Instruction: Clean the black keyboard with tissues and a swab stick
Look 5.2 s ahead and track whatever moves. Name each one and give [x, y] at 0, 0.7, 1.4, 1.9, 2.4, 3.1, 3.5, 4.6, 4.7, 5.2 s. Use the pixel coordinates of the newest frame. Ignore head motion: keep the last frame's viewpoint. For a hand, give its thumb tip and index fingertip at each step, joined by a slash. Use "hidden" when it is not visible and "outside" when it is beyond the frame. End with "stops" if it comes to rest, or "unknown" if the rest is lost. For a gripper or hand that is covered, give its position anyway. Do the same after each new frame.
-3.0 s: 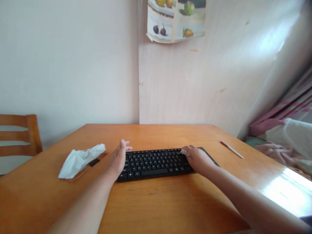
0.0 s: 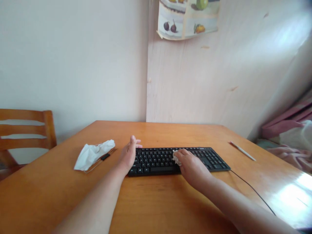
small crumpled grayish tissue wad: [176, 157] [142, 173] [189, 166] [209, 165] [198, 162] [179, 157] [161, 155] [157, 152] [161, 152] [144, 168]
right hand: [184, 164]/[175, 160] [146, 178]/[142, 177] [199, 176]/[184, 167] [219, 174]/[203, 163] unknown

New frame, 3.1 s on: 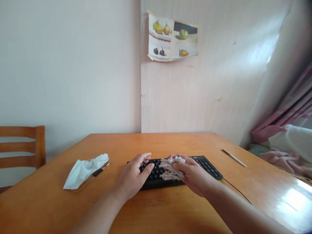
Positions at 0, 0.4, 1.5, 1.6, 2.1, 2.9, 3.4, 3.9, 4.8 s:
small crumpled grayish tissue wad: [172, 168] [155, 167] [151, 165] [154, 164] [138, 182] [132, 181] [129, 168] [130, 166] [129, 163]
left hand: [152, 165]/[151, 155] [153, 174]/[158, 157] [145, 156]/[152, 166] [137, 151]/[144, 159] [124, 148]/[131, 155] [123, 149]/[131, 156] [121, 149]/[131, 156] [119, 147]/[131, 155] [117, 147]/[129, 156]
right hand: [174, 165]/[171, 158] [156, 163]/[154, 160] [154, 169]/[149, 157] [155, 167]/[152, 159] [141, 184]/[136, 181] [132, 179]/[132, 177] [128, 171]/[131, 169] [129, 168]/[131, 167] [126, 167]/[128, 165]

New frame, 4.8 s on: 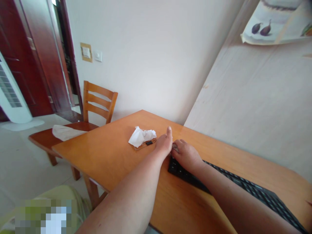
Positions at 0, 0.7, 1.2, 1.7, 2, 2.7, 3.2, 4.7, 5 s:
small crumpled grayish tissue wad: [175, 148] [178, 152] [181, 146] [182, 144] [181, 147] [184, 148] [193, 151] [230, 167] [239, 170]
left hand: [169, 128]/[174, 140] [173, 129]/[174, 142] [173, 130]/[175, 142] [173, 130]/[174, 142] [174, 131]/[174, 142] [180, 138]/[176, 146] [181, 144]/[175, 151] [179, 144]/[174, 147] [178, 144]/[173, 146]
right hand: [172, 149]/[173, 148] [173, 153]/[175, 151] [179, 146]/[180, 146] [181, 145]/[181, 143] [179, 151]/[178, 146] [184, 152]/[183, 146] [192, 155]/[191, 150] [232, 171]/[228, 164] [241, 175]/[237, 168]

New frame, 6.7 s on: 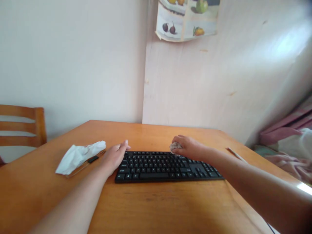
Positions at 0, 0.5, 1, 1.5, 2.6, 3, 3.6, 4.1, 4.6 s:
small crumpled grayish tissue wad: [175, 147] [129, 153] [131, 154] [138, 154] [147, 154] [153, 154] [164, 154] [169, 154] [177, 154]
right hand: [174, 151]/[174, 147] [127, 157]/[128, 150] [131, 158]/[128, 152] [139, 158]/[137, 152] [149, 158]/[146, 153] [155, 158]/[153, 153] [166, 158]/[163, 153] [171, 158]/[168, 153] [178, 158]/[176, 153]

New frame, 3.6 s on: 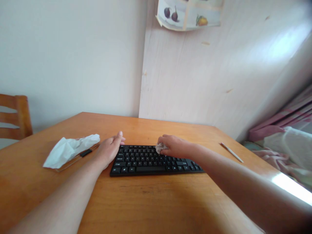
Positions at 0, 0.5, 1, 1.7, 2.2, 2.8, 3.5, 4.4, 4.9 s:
small crumpled grayish tissue wad: [160, 148] [165, 148] [173, 148] [186, 150] [190, 150] [201, 149] [200, 143] [194, 144] [197, 155]
right hand: [162, 152]/[160, 147] [168, 152]/[165, 147] [174, 152]/[172, 148] [188, 154]/[185, 150] [194, 155]/[190, 151] [206, 154]/[201, 150] [199, 146]/[198, 145] [196, 148]/[194, 145] [200, 158]/[198, 156]

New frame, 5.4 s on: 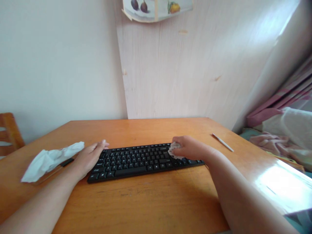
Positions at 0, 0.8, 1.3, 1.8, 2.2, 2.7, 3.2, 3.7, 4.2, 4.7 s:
small crumpled grayish tissue wad: [175, 150] [171, 149] [138, 155] [102, 159] [106, 159] [112, 159] [119, 159] [123, 160] [130, 158] [141, 157]
right hand: [175, 152]/[175, 151] [171, 152]/[170, 150] [138, 157]/[139, 156] [103, 164]/[103, 159] [107, 164]/[107, 158] [113, 164]/[114, 158] [121, 163]/[121, 159] [125, 163]/[125, 158] [132, 162]/[132, 158] [143, 161]/[142, 156]

